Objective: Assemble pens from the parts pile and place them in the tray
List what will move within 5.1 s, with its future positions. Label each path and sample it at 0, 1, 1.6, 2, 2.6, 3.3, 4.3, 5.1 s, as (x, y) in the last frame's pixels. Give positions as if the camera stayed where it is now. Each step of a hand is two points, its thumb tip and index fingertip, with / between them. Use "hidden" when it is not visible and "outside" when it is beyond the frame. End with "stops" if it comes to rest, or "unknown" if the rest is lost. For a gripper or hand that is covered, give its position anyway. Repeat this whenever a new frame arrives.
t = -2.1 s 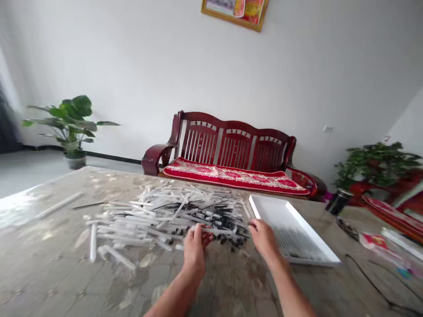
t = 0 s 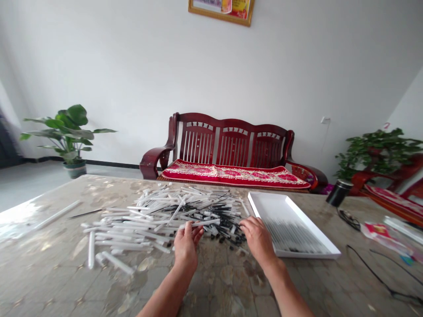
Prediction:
translucent white pen: (202, 224) (211, 225) (213, 225) (215, 225) (216, 226) (219, 228) (217, 227) (215, 229)
left hand: (190, 222)/(192, 223) (202, 223)/(202, 224) (203, 224)/(203, 225) (203, 224)/(204, 225) (206, 223)/(205, 225) (210, 221)/(209, 227) (209, 220)/(208, 224) (200, 218)/(205, 223)
right hand: (243, 227)/(239, 227) (233, 246)/(230, 248) (238, 222)/(236, 221) (236, 223)/(234, 222) (236, 225)/(234, 227) (237, 224)/(235, 240) (233, 226)/(232, 242) (230, 224)/(230, 242)

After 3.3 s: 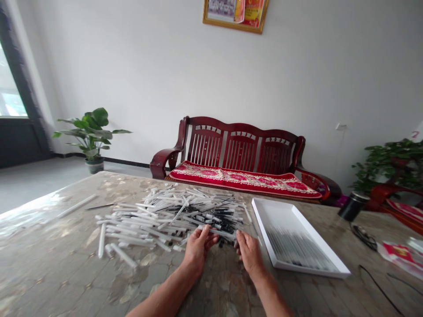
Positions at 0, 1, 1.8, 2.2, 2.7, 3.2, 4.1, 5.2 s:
translucent white pen: (219, 232) (218, 231) (215, 232) (213, 232) (223, 230) hidden hidden (266, 207)
left hand: (211, 225)/(210, 230) (210, 223)/(209, 227) (202, 220)/(206, 226) (199, 224)/(205, 222) (205, 224)/(211, 224) (217, 232)/(216, 233) stops
right hand: (238, 230)/(235, 246) (234, 231)/(232, 248) (231, 229)/(230, 248) (223, 238)/(219, 243) (236, 244)/(234, 245) (272, 226)/(271, 230) (264, 219)/(264, 221) (277, 213)/(271, 209)

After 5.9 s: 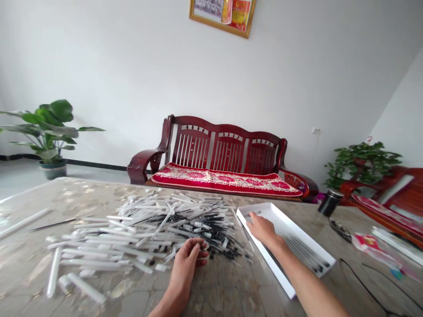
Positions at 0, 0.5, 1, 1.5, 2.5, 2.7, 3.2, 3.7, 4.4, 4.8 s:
translucent white pen: hidden hidden hidden hidden (191, 237) (195, 237) (200, 235) (184, 234) (181, 235) (176, 234)
left hand: (204, 243)/(201, 243) (192, 241)/(191, 238) (187, 242)/(188, 237) (184, 242)/(185, 236) (186, 248)/(186, 240) (187, 245)/(187, 236) (189, 241)/(190, 238) (184, 231)/(184, 237) (177, 229)/(177, 233) (175, 230)/(175, 235)
right hand: (249, 223)/(249, 218) (242, 219)/(240, 216) (206, 248)/(205, 246) (201, 245)/(200, 245) (204, 238)/(202, 240) (208, 236)/(206, 237) (219, 232)/(213, 231) (217, 244)/(217, 243) (218, 235)/(214, 237) (218, 235)/(215, 237)

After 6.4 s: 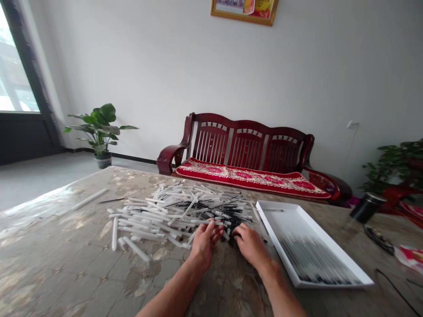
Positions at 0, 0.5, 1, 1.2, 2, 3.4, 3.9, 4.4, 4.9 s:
translucent white pen: (213, 223) (213, 224) (216, 226) (218, 227) (221, 226) (225, 226) (225, 227) (223, 228) (216, 214)
left hand: (214, 220)/(212, 222) (214, 220)/(212, 222) (216, 223)/(213, 224) (216, 224)/(215, 224) (222, 222)/(217, 224) (224, 224)/(220, 226) (226, 225)/(222, 226) (221, 220)/(219, 223) (220, 221)/(220, 227)
right hand: (238, 235)/(232, 236) (236, 239)/(230, 240) (234, 230)/(230, 229) (232, 227)/(230, 225) (230, 229)/(228, 228) (233, 224)/(231, 235) (231, 226)/(232, 238) (233, 222)/(230, 236) (231, 231)/(227, 228)

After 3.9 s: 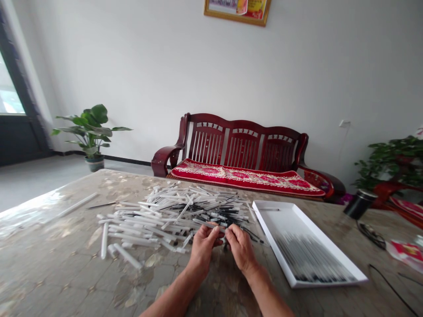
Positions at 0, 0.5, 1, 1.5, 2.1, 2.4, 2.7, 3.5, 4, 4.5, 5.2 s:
translucent white pen: (220, 230) (219, 230) (211, 216) (228, 224) stops
left hand: (221, 227)/(217, 228) (217, 222)/(214, 225) (215, 224)/(216, 229) (215, 233)/(219, 229) stops
right hand: (226, 229)/(227, 241) (229, 224)/(225, 238) (227, 233)/(223, 230) (243, 216)/(243, 216) (241, 218)/(240, 218) (238, 221)/(240, 220) (238, 220)/(237, 216) (244, 216)/(241, 216) (244, 217)/(244, 215) (245, 216)/(247, 218) (241, 218)/(242, 218)

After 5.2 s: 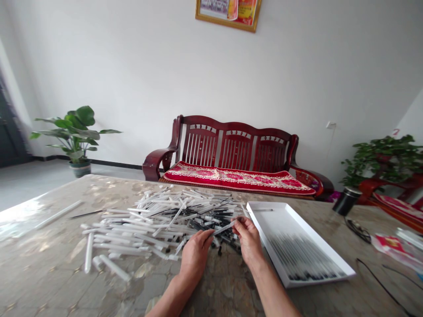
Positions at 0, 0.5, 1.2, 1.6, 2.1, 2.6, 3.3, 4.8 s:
translucent white pen: (224, 228) (222, 228) (220, 223) (228, 224) (256, 220) (267, 214) hidden (264, 212)
left hand: (210, 237)/(215, 233) (208, 236)/(214, 231) (207, 234)/(212, 231) (212, 236)/(216, 233) (209, 233)/(207, 219) (208, 234)/(210, 227) (207, 234)/(210, 232) (207, 235)/(211, 233)
right hand: (235, 220)/(235, 220) (231, 222)/(232, 222) (224, 228)/(220, 224) (227, 233)/(227, 232) (259, 223)/(255, 223) (275, 217)/(271, 219) (257, 207)/(254, 210) (265, 212)/(269, 207)

